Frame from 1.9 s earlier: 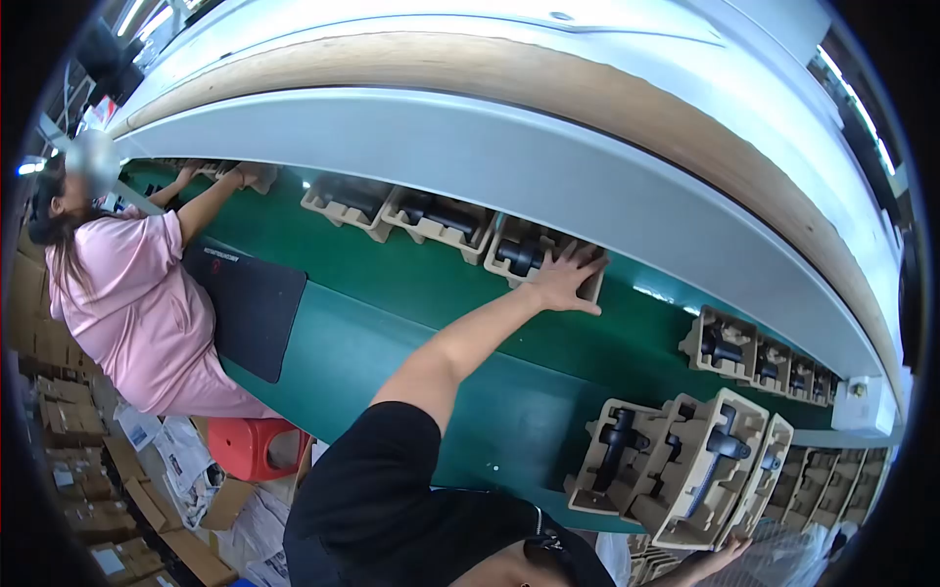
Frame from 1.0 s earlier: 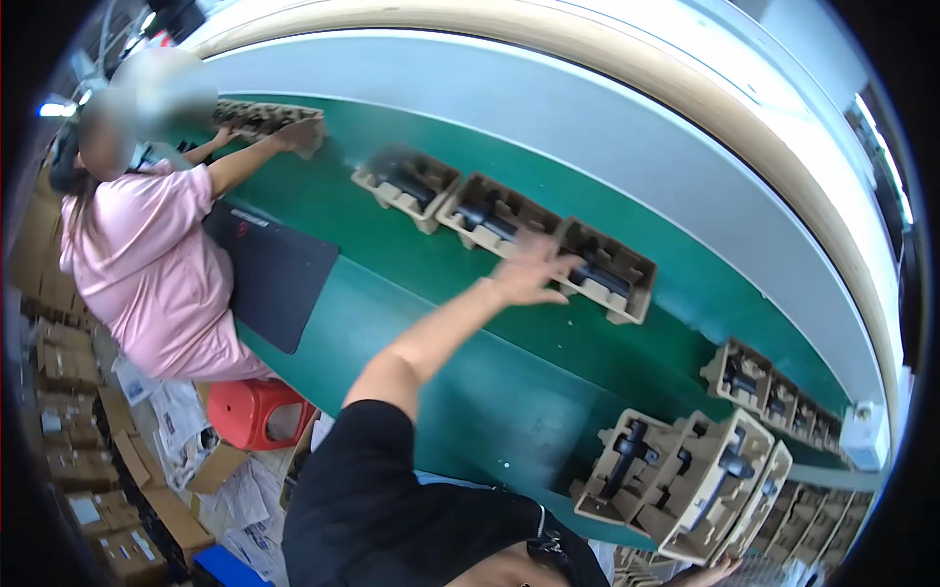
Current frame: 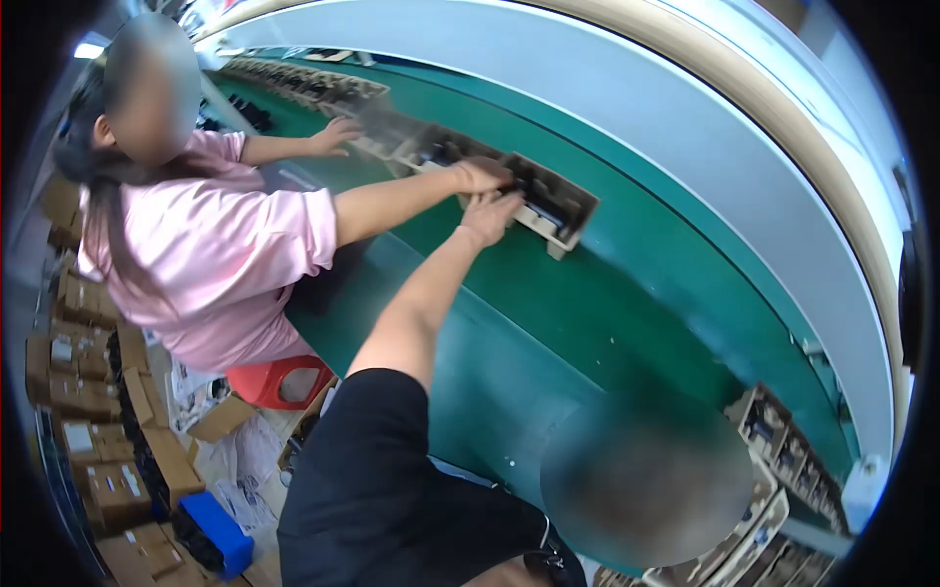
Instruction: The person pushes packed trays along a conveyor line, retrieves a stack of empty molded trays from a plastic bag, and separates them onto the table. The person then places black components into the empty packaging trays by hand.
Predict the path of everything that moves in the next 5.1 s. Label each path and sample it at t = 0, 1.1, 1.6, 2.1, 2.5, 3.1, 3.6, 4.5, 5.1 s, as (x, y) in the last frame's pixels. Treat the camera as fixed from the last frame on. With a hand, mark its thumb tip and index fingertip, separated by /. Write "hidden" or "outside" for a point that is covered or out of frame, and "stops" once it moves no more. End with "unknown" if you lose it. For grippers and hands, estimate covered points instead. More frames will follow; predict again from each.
packed pulp tray: (546, 203) (580, 212) hidden hidden hidden hidden hidden hidden hidden
packed pulp tray: (727, 528) (639, 306) (607, 308) (652, 304) (689, 352) (699, 358) (699, 358) (681, 352) (738, 452)
packed pulp tray: (756, 546) (740, 379) (691, 373) (765, 474) stops
packed pulp tray: (661, 488) (661, 488) (661, 488) (661, 488) (661, 488) (618, 351) (455, 204) hidden hidden
packed pulp tray: hidden (743, 538) (743, 538) (743, 538) (733, 534) (748, 492) (520, 254) (483, 172) (483, 172)
left hand: (507, 214)/(515, 195) (621, 294)/(609, 263) (582, 303)/(541, 288) (614, 285)/(623, 260) (671, 331)/(663, 310) (588, 374)/(578, 321) (442, 195)/(413, 194) (609, 450)/(612, 426) (600, 472)/(597, 456)
right hand: outside/(723, 578) (781, 464)/(792, 444) (759, 376)/(765, 360) (754, 549)/(766, 542) (717, 557)/(719, 554) (751, 517)/(760, 505) (552, 264)/(555, 256) (669, 384)/(662, 366) (697, 526)/(715, 524)

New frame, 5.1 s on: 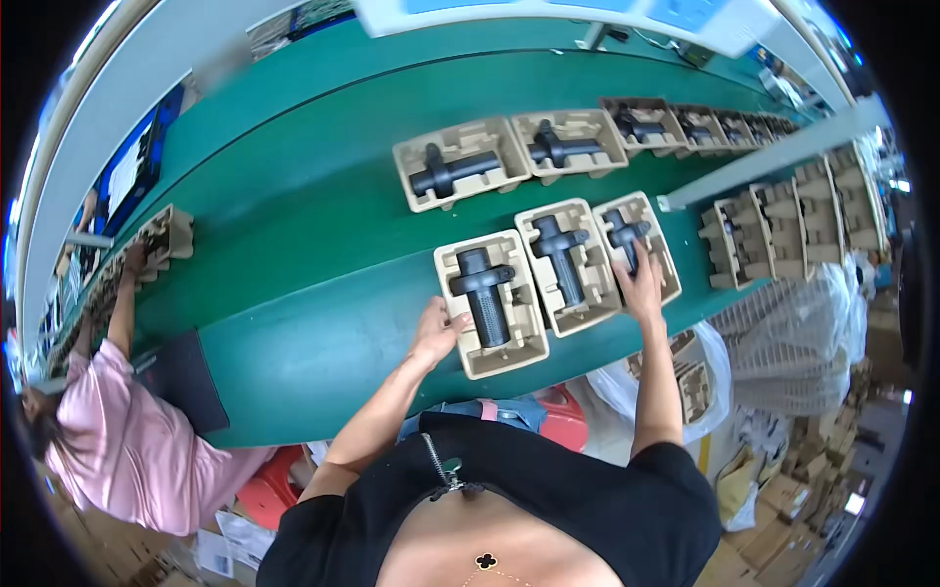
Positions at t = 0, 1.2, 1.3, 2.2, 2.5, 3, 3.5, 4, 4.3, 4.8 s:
packed pulp tray: (460, 164) (460, 164) (460, 164) (460, 164) (641, 178) (596, 189) (603, 180) stops
packed pulp tray: (491, 302) (333, 179) (333, 179) (333, 179) (333, 179) (333, 179) (333, 179) (284, 215) (231, 258) (231, 258)
packed pulp tray: (568, 264) (513, 268) (506, 270) (476, 297) (505, 284) (518, 274) (507, 284) (426, 314) (399, 291) (507, 190)
packed pulp tray: (636, 247) (538, 215) (530, 213) (467, 173) (429, 155) (429, 155) (429, 155) (362, 185) (298, 228) (298, 228)
left hand: (467, 314)/(453, 304) (447, 234)/(420, 239) (474, 274)/(449, 275) (485, 314)/(469, 313) (509, 305)/(493, 298) (521, 294)/(511, 281) (509, 301)/(495, 288) (438, 333)/(422, 328) (411, 309)/(398, 307) (521, 204)/(508, 201)
right hand: (618, 264)/(637, 245) (547, 264)/(552, 243) (542, 257)/(545, 235) (530, 150)/(530, 145) (562, 175)/(566, 157) (564, 204)/(555, 186) (496, 171)/(500, 145) (391, 188)/(390, 173) (349, 219)/(343, 208) (598, 317)/(594, 310)

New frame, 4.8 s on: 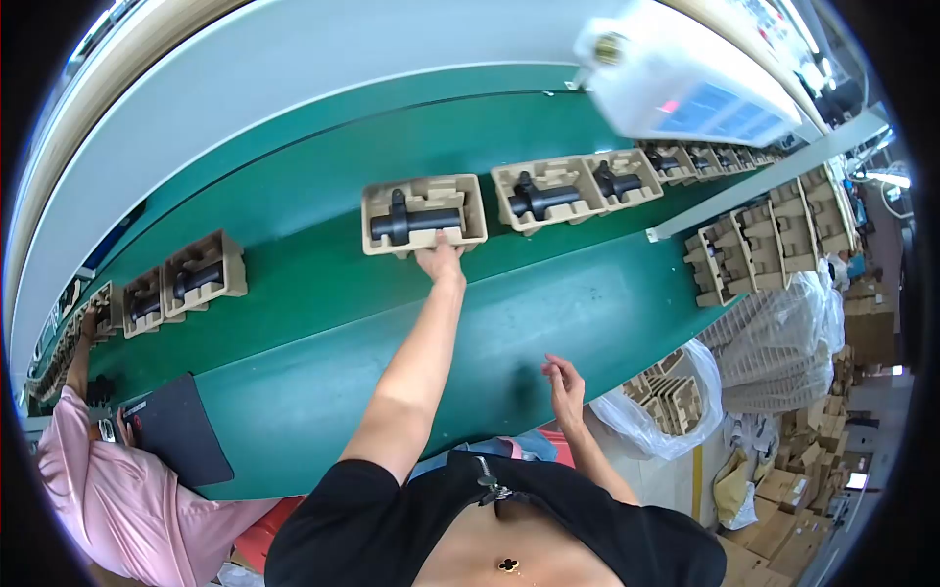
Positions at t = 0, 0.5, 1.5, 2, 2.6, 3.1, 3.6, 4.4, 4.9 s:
packed pulp tray: (423, 214) (437, 211) (447, 201) stops
stack of empty pulp trays: (673, 406) (673, 406) (673, 406) (673, 406) (673, 406) (673, 406) (673, 406) (673, 406) (657, 431)
large clear plastic bag: (661, 404) (661, 404) (661, 404) (661, 404) (661, 404) (661, 404) (655, 384) (647, 395) (618, 399)
left hand: (439, 230)/(425, 228) (467, 243)/(461, 243) (488, 458)/(487, 452) (493, 425)/(490, 422) (512, 409)/(508, 400) (635, 393)/(642, 382) (628, 371)/(638, 364) (641, 431)/(647, 423) (618, 448)/(610, 442)
right hand: (548, 364)/(543, 355) (558, 357)/(549, 348) (352, 489)/(321, 468) (527, 401)/(513, 393) (622, 392)/(630, 381) (667, 368)/(655, 369) (663, 353)/(652, 356) (660, 446)/(665, 445) (634, 457)/(636, 458)

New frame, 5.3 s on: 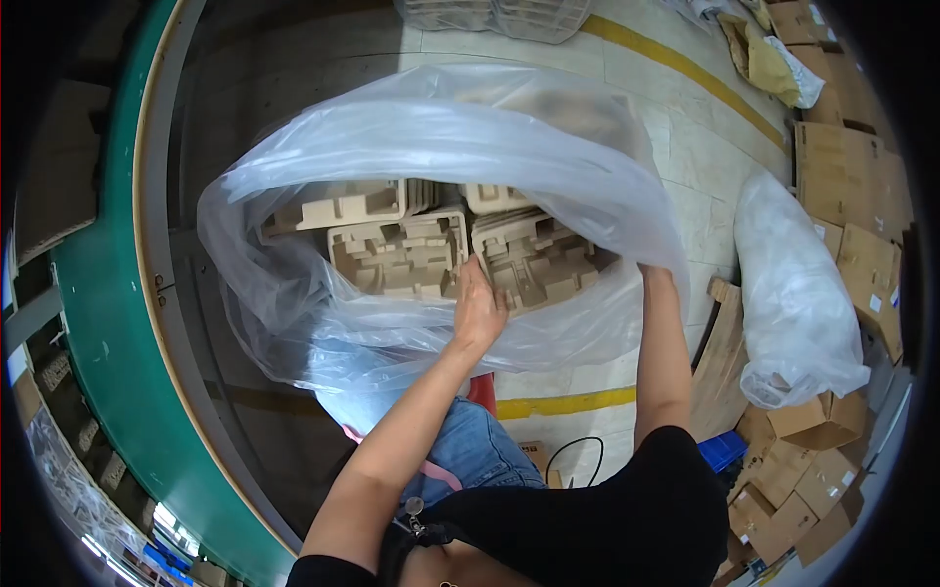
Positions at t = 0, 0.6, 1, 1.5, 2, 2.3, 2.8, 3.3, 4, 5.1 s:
stack of empty pulp trays: (540, 261) (554, 284) (544, 315) (559, 399) outside hidden (196, 566) (185, 527) (187, 541) outside
left hand: (497, 291)/(475, 253) (510, 323)/(486, 280) (501, 356)/(477, 308) (537, 415)/(516, 346) (443, 564)/(379, 449) unknown
right hand: (621, 212)/(630, 192) (572, 174)/(573, 156) (523, 213)/(531, 187) (411, 325)/(463, 263) outside unknown

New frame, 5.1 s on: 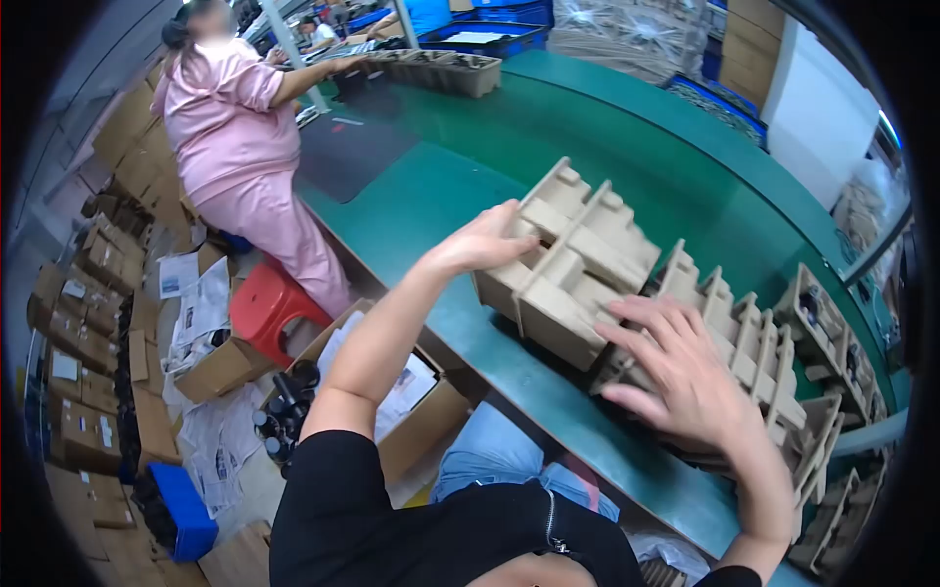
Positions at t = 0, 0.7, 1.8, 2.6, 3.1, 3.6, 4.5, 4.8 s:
stack of empty pulp trays: (712, 360) (710, 366) (726, 381) (745, 436) stops
empty pulp tray: (532, 242) (532, 192) (462, 213) stops
empty pulp tray: (590, 271) (589, 282) (555, 258) stops
empty pulp tray: hidden hidden (682, 320) (697, 268) (666, 222) (634, 263) hidden hidden
empty pulp tray: hidden hidden hidden (729, 303) (728, 317) (740, 298) (685, 324) (679, 323)
left hand: (539, 242)/(518, 208) (508, 195)/(488, 167) (674, 351)/(683, 303) (687, 302)/(699, 234) (654, 246)/(651, 176) (655, 319)/(679, 271) (685, 339)/(716, 319) (669, 324)/(693, 300)
right hand: (622, 376)/(628, 320) (610, 293)/(622, 262) (743, 290)/(747, 279) (769, 309)/(773, 283) (762, 327)/(773, 312) (781, 322)/(783, 311) (771, 354)/(772, 358) (737, 430)/(749, 419)

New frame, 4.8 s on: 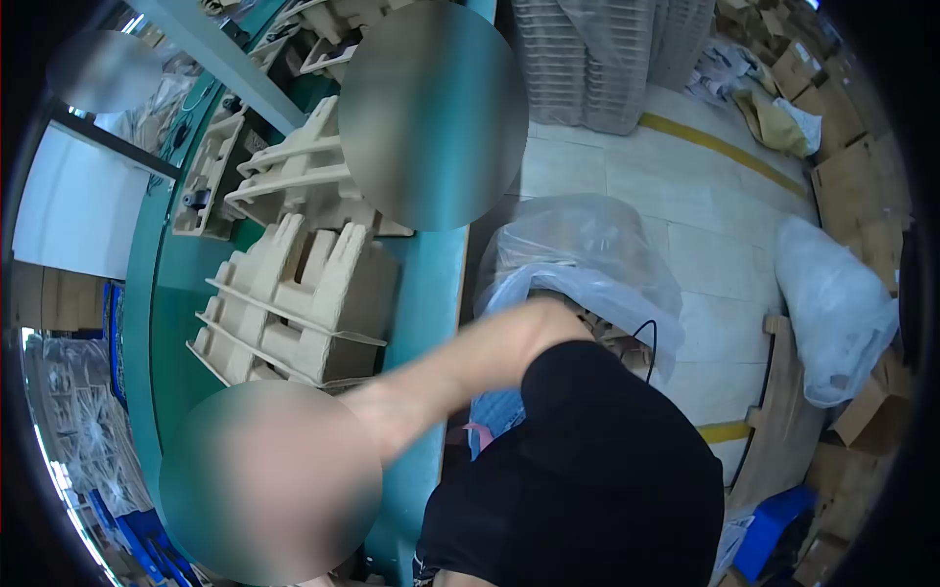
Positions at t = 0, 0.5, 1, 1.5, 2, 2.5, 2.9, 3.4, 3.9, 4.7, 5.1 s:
stack of empty pulp trays: (294, 308) (287, 308) (264, 330) (255, 363) stops
empty pulp tray: outside outside outside outside outside outside outside outside outside (217, 520) (172, 341)
empty pulp tray: hidden (273, 560) (292, 576) (294, 568) (292, 555) stops
empty pulp tray: (275, 445) (282, 457) (282, 457) (261, 459) (263, 506) (262, 522) stops
black cylindrical component: hidden hidden hidden hidden hidden hidden hidden outside outside (218, 529) (168, 355)
left hand: (280, 509)/(244, 497) (286, 517)/(247, 510) outside outside outside outside outside outside outside outside outside
right hand: (291, 517)/(270, 496) (311, 417)/(267, 383) (282, 462)/(239, 439) (336, 553)/(309, 561) (346, 582)/outside outside outside outside outside (202, 482)/(205, 481) (167, 342)/(167, 329)

